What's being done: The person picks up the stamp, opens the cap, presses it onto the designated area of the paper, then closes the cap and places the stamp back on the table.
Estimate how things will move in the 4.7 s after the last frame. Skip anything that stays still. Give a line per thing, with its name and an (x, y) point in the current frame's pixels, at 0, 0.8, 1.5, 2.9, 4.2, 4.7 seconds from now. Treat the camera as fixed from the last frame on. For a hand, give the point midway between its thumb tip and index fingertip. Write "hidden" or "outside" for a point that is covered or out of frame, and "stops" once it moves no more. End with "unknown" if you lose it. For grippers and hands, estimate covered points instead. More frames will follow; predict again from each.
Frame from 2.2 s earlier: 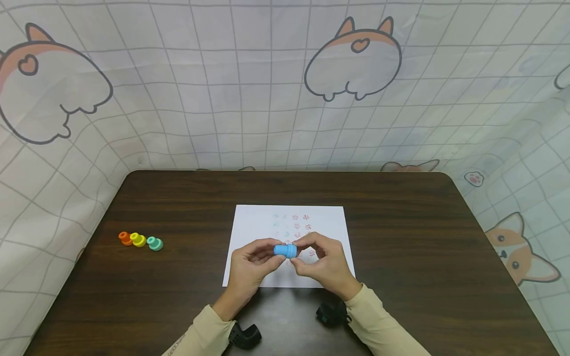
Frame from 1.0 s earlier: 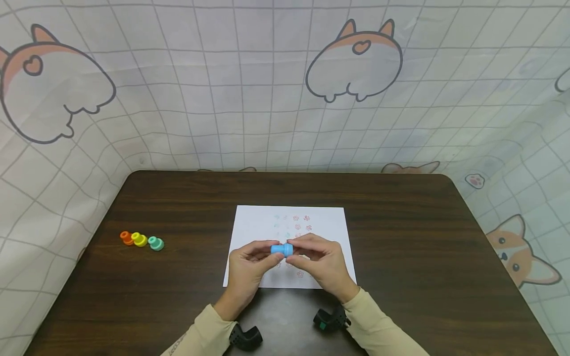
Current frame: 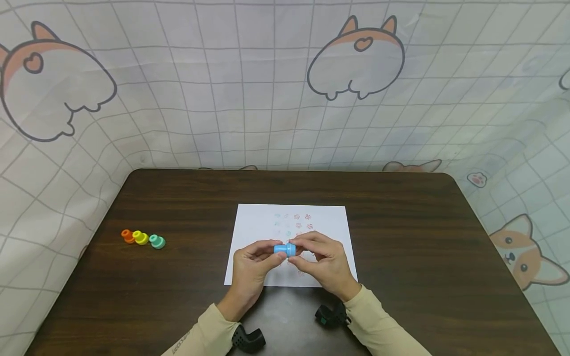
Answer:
blue stamp body: (282, 249) (283, 246) (281, 241) (276, 263) (278, 269) (278, 268)
blue stamp cap: (293, 250) (293, 247) (307, 233) (327, 219) stops
left hand: (284, 246) (284, 243) (280, 238) (276, 261) (280, 267) (280, 266)
right hand: (290, 250) (291, 247) (304, 234) (323, 219) stops

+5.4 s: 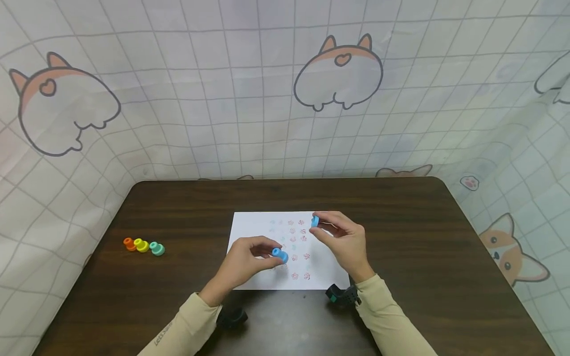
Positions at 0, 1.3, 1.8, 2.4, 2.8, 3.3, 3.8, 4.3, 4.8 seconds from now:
blue stamp body: (281, 255) (277, 236) (280, 236) (281, 236) (281, 238) (281, 240) (266, 239) (234, 244) (210, 251)
blue stamp cap: (314, 222) (294, 237) (292, 238) (291, 238) (291, 240) (290, 241) (275, 241) (243, 246) (218, 253)
left hand: (282, 253) (276, 232) (280, 233) (281, 234) (283, 237) (282, 238) (267, 238) (236, 242) (215, 248)
right hand: (312, 222) (291, 238) (289, 238) (289, 238) (289, 240) (288, 240) (293, 234) (307, 230) (310, 250)

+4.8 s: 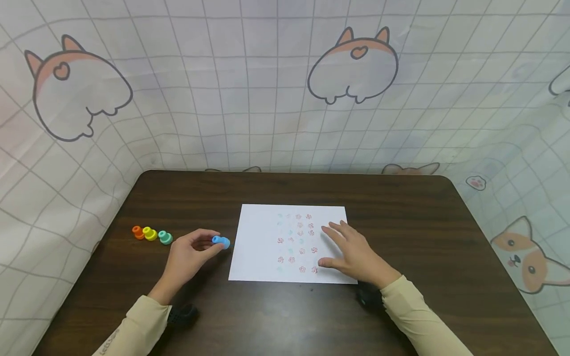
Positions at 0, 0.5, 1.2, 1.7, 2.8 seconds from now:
blue stamp body: (219, 241) (203, 245) (198, 243) (196, 237) (190, 232)
blue stamp cap: (227, 243) (209, 248) (204, 247) (201, 240) (194, 236)
left hand: (224, 239) (209, 242) (204, 240) (203, 234) (195, 230)

